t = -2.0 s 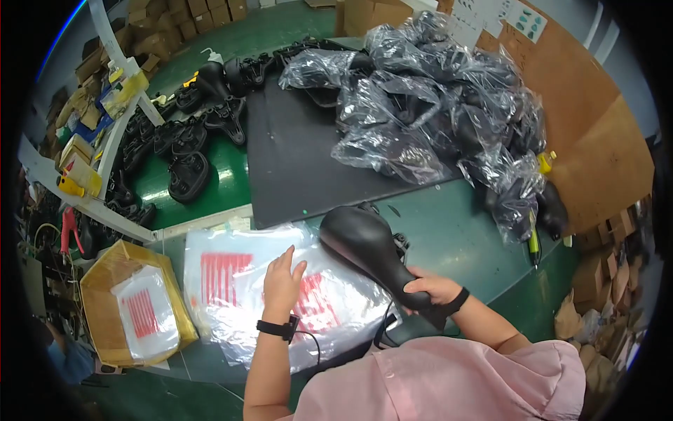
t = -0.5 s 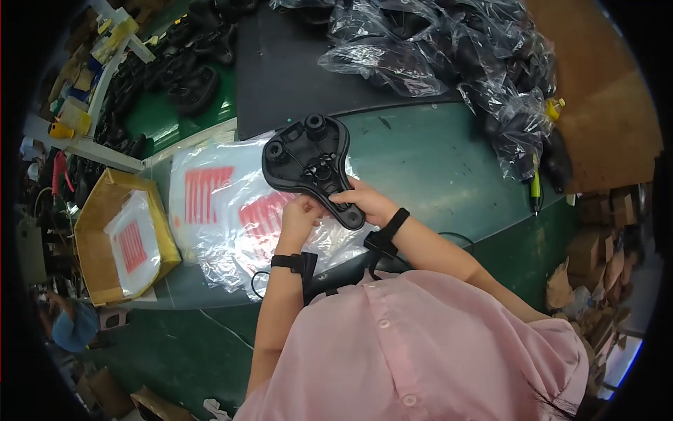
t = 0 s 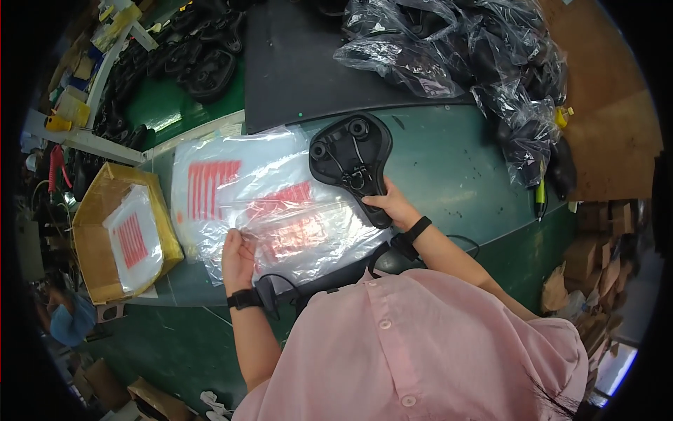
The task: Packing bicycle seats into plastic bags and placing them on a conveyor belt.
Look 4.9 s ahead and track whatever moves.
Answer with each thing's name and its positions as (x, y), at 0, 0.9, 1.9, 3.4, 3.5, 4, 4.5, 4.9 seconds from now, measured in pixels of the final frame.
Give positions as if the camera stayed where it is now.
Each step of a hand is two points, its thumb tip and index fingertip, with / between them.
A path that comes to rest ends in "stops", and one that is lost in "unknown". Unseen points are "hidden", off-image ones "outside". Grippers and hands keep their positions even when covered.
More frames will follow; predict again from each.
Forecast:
black bicycle seat: (352, 161) (318, 206) (359, 171) (358, 166) (400, 115) hidden hidden hidden
black bicycle seat: (208, 74) (208, 74) (208, 74) (208, 74) (208, 74) (208, 74) (221, 87) (311, 225)
clear plastic bag with red print: (300, 234) (296, 233) (300, 228) (398, 171) (424, 129) hidden hidden hidden
left hand: (235, 233)/(238, 230) (263, 208)/(267, 207) (249, 214)/(253, 208) (436, 267)/(450, 261) (428, 270)/(446, 259) (199, 115)/(200, 125) (212, 110)/(217, 111) (305, 212)/(316, 217)
right hand: (364, 200)/(366, 176) (360, 225)/(354, 202) (395, 217)/(389, 181) (378, 197)/(382, 174) (420, 157)/(420, 142) (409, 28)/(401, 31) (335, 163)/(329, 148) (394, 219)/(338, 210)

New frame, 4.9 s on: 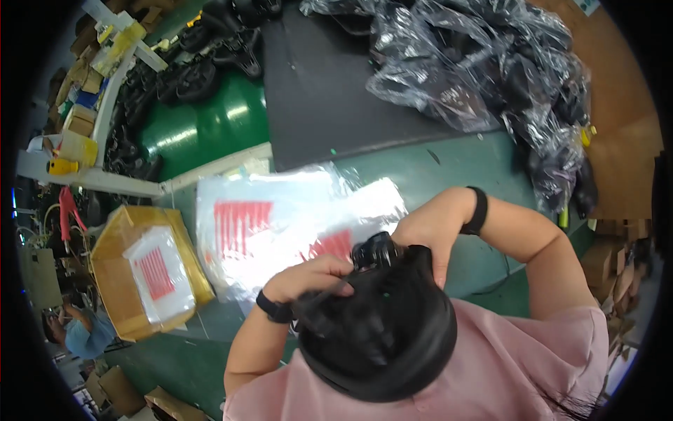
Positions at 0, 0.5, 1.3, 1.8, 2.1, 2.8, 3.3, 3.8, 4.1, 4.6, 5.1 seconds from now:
black bicycle seat: (375, 321) (428, 259) (463, 220) (412, 219) (378, 209) (373, 228) (353, 256) (364, 237) (467, 61) hidden hidden
clear plastic bag with red print: (331, 240) (331, 240) (328, 258) (330, 265) (328, 265) (342, 278) (348, 266) (377, 232) (472, 70) hidden hidden
left hand: (352, 277)/(361, 277) (449, 280)/(448, 291) (383, 233)/(383, 240) (388, 246)/(384, 236) (357, 257)/(345, 263) (323, 251)/(327, 264) (362, 273)/(362, 262) (496, 269)/(496, 262) (388, 244)/(389, 212) (318, 246)/(319, 237) (302, 240)/(303, 225)
right hand: (442, 290)/(385, 272) (456, 273)/(430, 293) (463, 256)/(476, 225) (428, 247)/(409, 234) (384, 232)/(377, 225) (400, 261)/(402, 233) (391, 263)/(385, 242) (393, 265)/(392, 230) (506, 109)/(496, 96) (262, 60)/(277, 44) (263, 61)/(254, 80)

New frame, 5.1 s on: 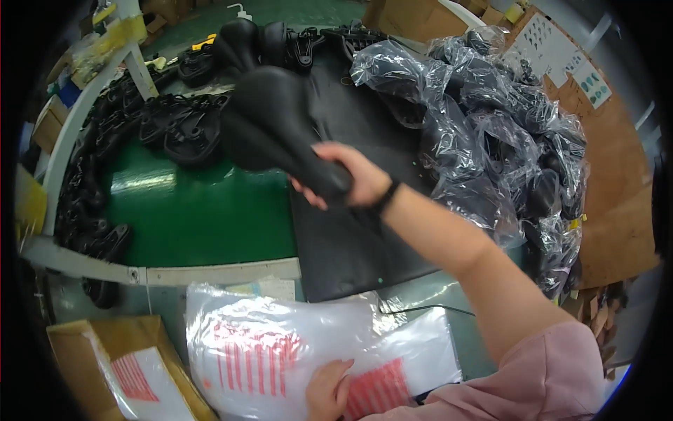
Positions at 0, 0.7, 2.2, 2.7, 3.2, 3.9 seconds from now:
black bicycle seat: (279, 128) (510, 316) (449, 355) (402, 336) (408, 345) (408, 394)
clear plastic bag with red print: (384, 379) (384, 379) (361, 394) (362, 395) (358, 399) (380, 407)
left hand: (347, 378)/(347, 362) (378, 360)/(365, 336) (401, 364)/(395, 361) (360, 383)/(359, 392) (385, 384)/(380, 387) (342, 397)/(348, 400)
right hand: (317, 146)/(297, 171) (508, 347)/(521, 316) (457, 380)/(440, 361) (405, 366)/(398, 348) (417, 374)/(408, 354) (436, 388)/(440, 369)

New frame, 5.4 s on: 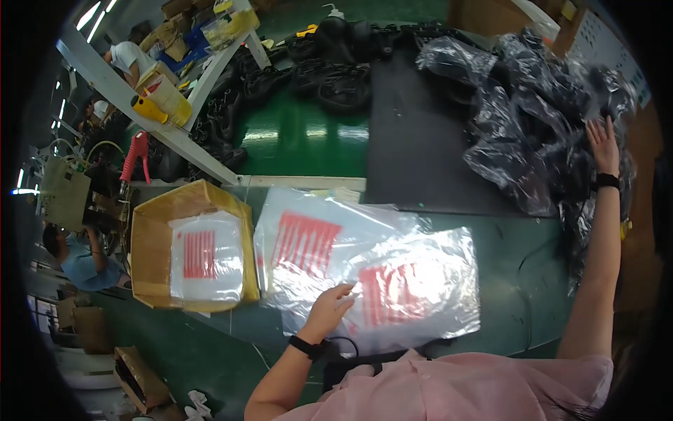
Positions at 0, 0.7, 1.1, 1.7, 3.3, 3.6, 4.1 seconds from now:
black bicycle seat: hidden (220, 153) (214, 141) (224, 117) (471, 287) (466, 285) (503, 283)
clear plastic bag with red print: (397, 293) (397, 293) (397, 293) (397, 293) (397, 293) (397, 293) (387, 279)
left hand: (354, 302)/(353, 288) (319, 300)/(321, 294) (316, 296)/(319, 291) (314, 291)/(317, 285) (448, 295)/(436, 267) (410, 299)/(400, 275) (351, 285)/(329, 271)
right hand: (598, 123)/(595, 117) (238, 171)/(221, 156) (226, 147)/(210, 141) (240, 117)/(220, 106) (464, 333)/(479, 313) (453, 327)/(472, 310) (504, 321)/(497, 314)

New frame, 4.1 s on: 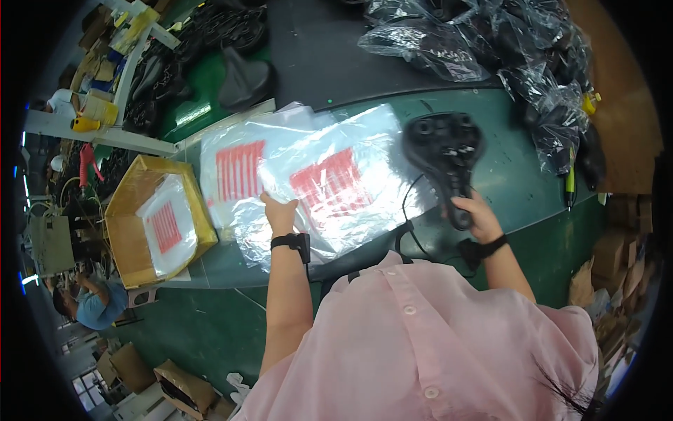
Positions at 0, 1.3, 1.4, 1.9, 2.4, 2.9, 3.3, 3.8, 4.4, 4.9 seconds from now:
black bicycle seat: (444, 156) (388, 149) (387, 147) (310, 146) (289, 148) (280, 179) (299, 137) hidden hidden hidden
black bicycle seat: (244, 80) (244, 80) (244, 80) (244, 80) (244, 80) (244, 80) (244, 80) (244, 80) (268, 68) (394, 144)
clear plastic bag with red print: (328, 184) (266, 182) (266, 181) (268, 181) (264, 190) (261, 174) (308, 130) hidden hidden hidden
left hand: (295, 199)/(272, 192) (313, 189)/(310, 198) (311, 187)/(309, 197) (292, 191)/(289, 192) (261, 187)/(267, 187) (298, 210)/(305, 201) (387, 187)/(395, 179) (250, 88)/(258, 104) (263, 100)/(249, 82) (322, 163)/(299, 142)
right hand: (457, 198)/(451, 193) (405, 180)/(396, 182) (405, 180)/(396, 181) (319, 178)/(319, 172) (327, 185)/(323, 153) (321, 197)/(316, 173) (318, 170)/(321, 151) outside (379, 105)/(375, 86) (417, 195)/(420, 157)

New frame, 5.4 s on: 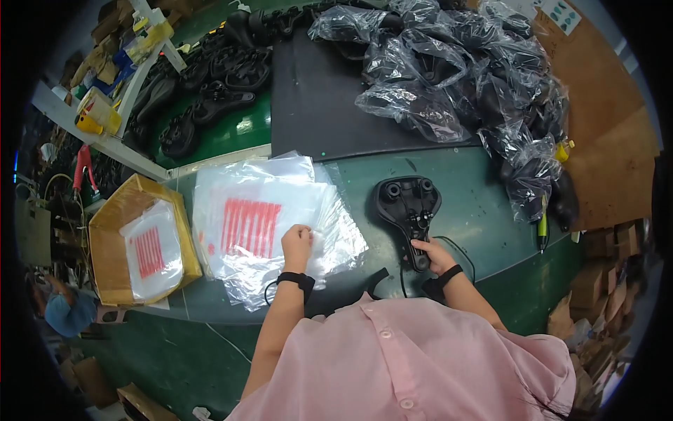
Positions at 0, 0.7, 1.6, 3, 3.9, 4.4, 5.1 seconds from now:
black bicycle seat: (408, 214) (410, 213) (406, 210) (292, 193) (267, 237) (283, 195) hidden
clear plastic bag with red print: (258, 228) (243, 235) (235, 239) (209, 221) (236, 227) (239, 185) hidden
left hand: (308, 231)/(308, 229) (310, 236)/(306, 238) (290, 229)/(289, 232) (265, 222)/(269, 220) (224, 221)/(228, 219) (348, 282)/(352, 274) (218, 127)/(218, 142)
right hand: (412, 242)/(410, 241) (415, 242)/(411, 239) (411, 238)/(408, 236) (298, 233)/(295, 223) (309, 244)/(299, 224) (297, 230)/(300, 217) (397, 73)/(395, 67)

